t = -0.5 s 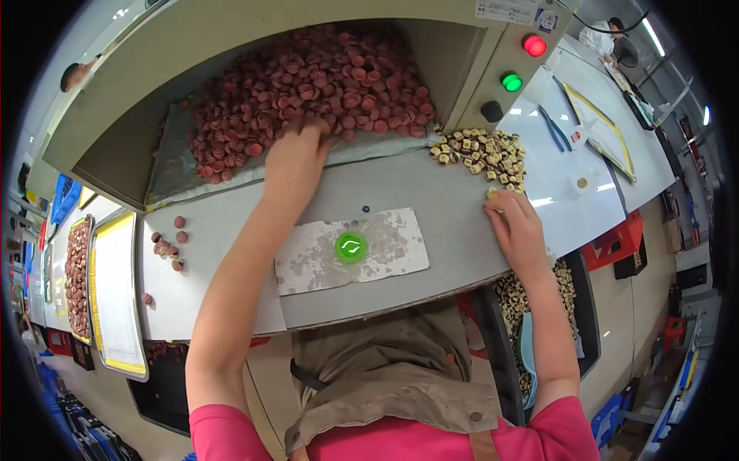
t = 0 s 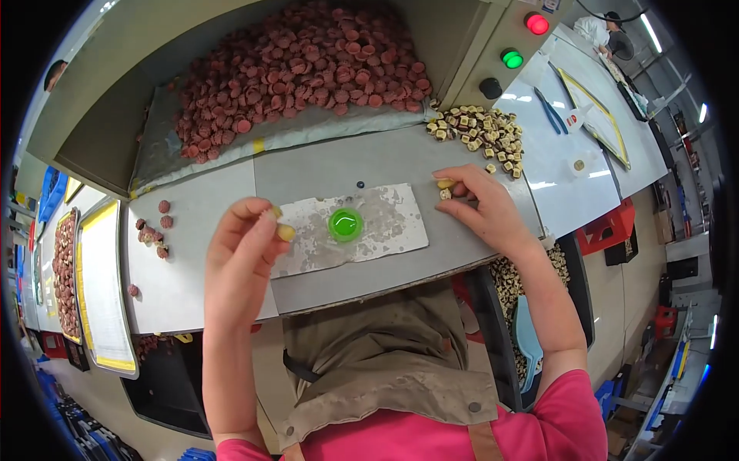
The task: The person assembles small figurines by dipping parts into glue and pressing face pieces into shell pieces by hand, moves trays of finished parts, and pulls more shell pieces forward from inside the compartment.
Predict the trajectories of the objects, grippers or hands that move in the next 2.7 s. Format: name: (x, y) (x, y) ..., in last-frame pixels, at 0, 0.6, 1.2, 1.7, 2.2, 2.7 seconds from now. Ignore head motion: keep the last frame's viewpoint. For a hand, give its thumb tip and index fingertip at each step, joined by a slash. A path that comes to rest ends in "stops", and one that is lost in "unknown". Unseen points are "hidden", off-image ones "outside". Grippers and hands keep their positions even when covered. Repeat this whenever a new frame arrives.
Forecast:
small cream and brown face piece: (446, 194) (406, 202) (336, 226) (339, 225) (342, 224) (320, 242)
left hand: (261, 219)/(264, 197) (287, 241)/(305, 220) (288, 246)/(299, 219) (291, 246)/(303, 219) (294, 243)/(312, 220) (297, 242)/(321, 224)
right hand: (445, 208)/(441, 179) (418, 208)/(412, 195) (353, 231)/(340, 217) (358, 232)/(340, 219) (358, 226)/(348, 211) (333, 244)/(321, 229)

